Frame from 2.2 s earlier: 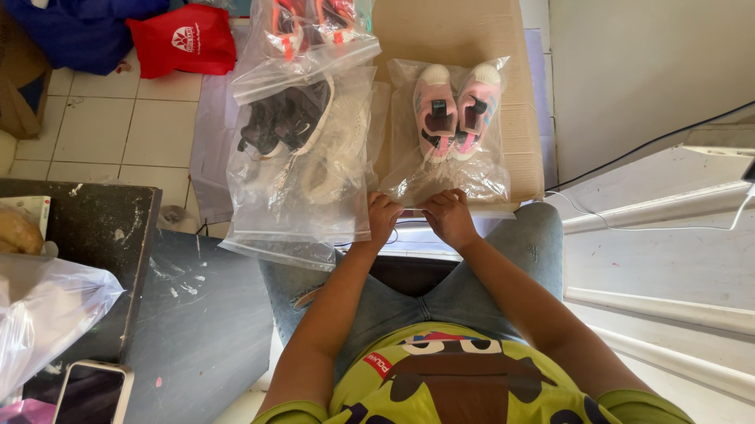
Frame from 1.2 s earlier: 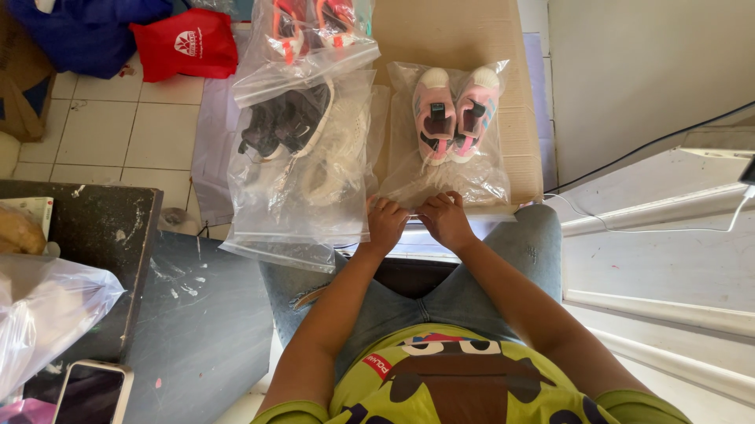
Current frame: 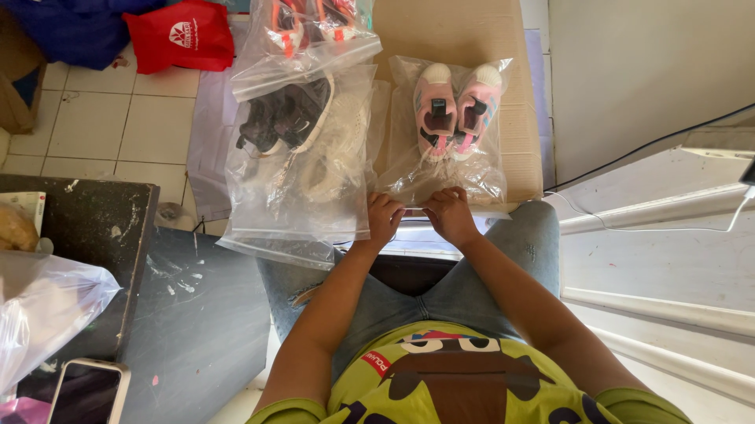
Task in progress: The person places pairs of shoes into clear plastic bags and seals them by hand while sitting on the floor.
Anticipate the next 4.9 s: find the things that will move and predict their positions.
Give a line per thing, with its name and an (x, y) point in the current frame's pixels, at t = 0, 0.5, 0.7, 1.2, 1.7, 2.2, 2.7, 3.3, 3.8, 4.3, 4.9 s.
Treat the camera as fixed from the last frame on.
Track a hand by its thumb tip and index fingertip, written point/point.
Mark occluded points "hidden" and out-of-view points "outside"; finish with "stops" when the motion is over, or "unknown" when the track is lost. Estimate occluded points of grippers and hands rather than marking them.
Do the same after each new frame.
right hand: (426, 209)/(422, 207) (448, 213)/(444, 208) (447, 212)/(442, 207) (439, 210)/(436, 208) (436, 208)/(433, 206) (460, 209)/(457, 204) (448, 205)/(445, 203) (445, 207)/(443, 204) (441, 211)/(438, 207) stops

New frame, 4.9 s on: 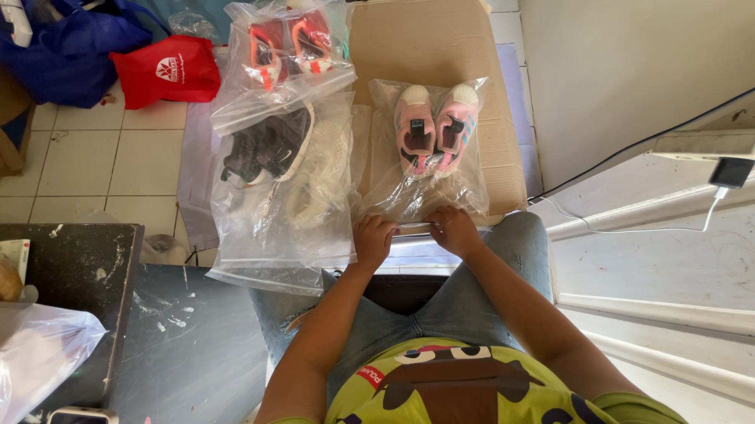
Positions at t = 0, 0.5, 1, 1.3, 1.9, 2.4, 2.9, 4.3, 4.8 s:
right hand: (429, 227)/(425, 222) (437, 228)/(436, 227) (430, 234)/(427, 225) (430, 232)/(428, 228) (446, 237)/(441, 229) (461, 223)/(455, 221) (456, 221)/(454, 218) (479, 215)/(483, 208) (480, 212)/(486, 207)

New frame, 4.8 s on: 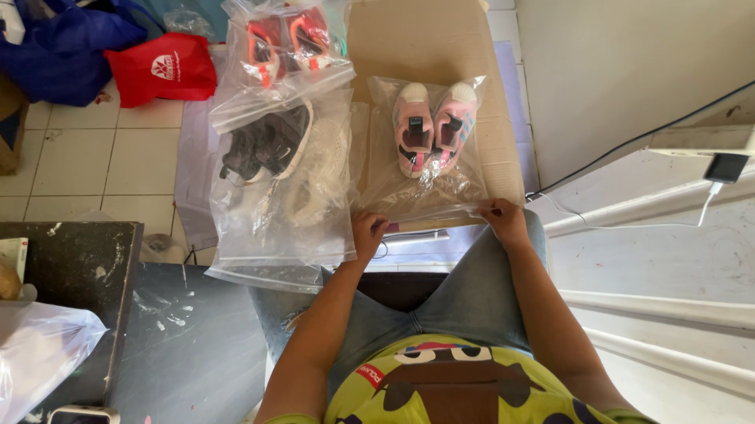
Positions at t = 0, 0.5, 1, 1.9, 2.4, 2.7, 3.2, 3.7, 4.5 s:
left hand: (390, 220)/(387, 219) (391, 221)/(388, 218) (391, 222)/(389, 219) (393, 222)/(390, 219) (393, 225)/(390, 221) (397, 224)/(398, 225) (393, 222)/(400, 220) (388, 219)/(393, 222) (408, 231)/(408, 227)
right hand: (478, 209)/(485, 204) (479, 209)/(483, 204) (481, 206)/(485, 205) (467, 212)/(463, 210) (475, 212)/(473, 209) (486, 204)/(481, 200) (440, 226)/(440, 224) (420, 234)/(415, 223) (418, 231)/(415, 228)

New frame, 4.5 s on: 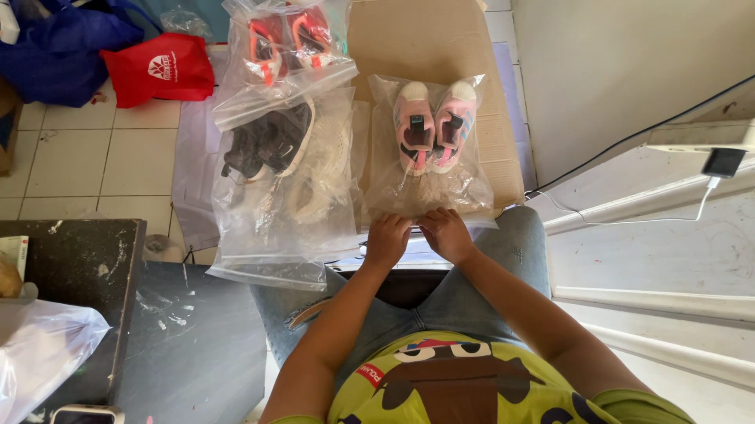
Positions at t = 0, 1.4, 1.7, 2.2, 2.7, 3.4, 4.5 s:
left hand: (411, 228)/(411, 224) (399, 220)/(396, 218) (392, 212)/(381, 196) (379, 204)/(371, 190) (371, 205)/(374, 191) (407, 224)/(405, 222) (413, 234)/(410, 227)
right hand: (421, 227)/(418, 225) (486, 188)/(492, 194) (492, 181)/(495, 185) (501, 173)/(500, 179) (496, 184)/(509, 171) (424, 235)/(419, 224) (425, 233)/(422, 229)

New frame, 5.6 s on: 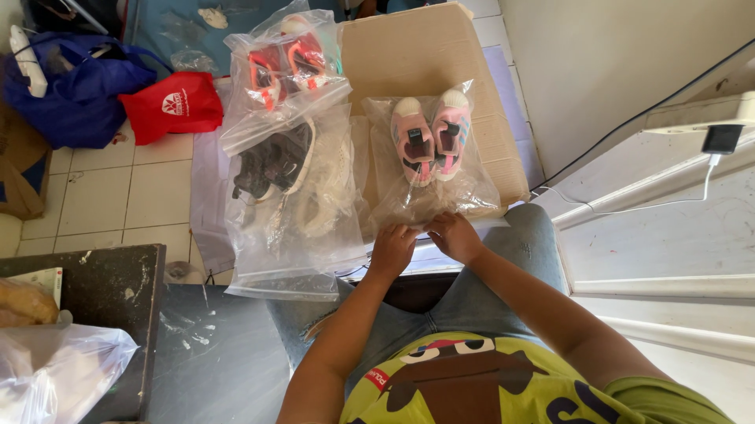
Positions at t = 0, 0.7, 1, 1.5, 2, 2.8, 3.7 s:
left hand: (415, 237)/(417, 233) (415, 237)/(414, 234) (409, 230)/(409, 229) stops
right hand: (428, 234)/(426, 232) (429, 236)/(426, 234) (443, 224)/(436, 220) (475, 213)/(472, 201) (478, 202)/(477, 192) (475, 193)/(475, 195) (472, 194)/(482, 205)

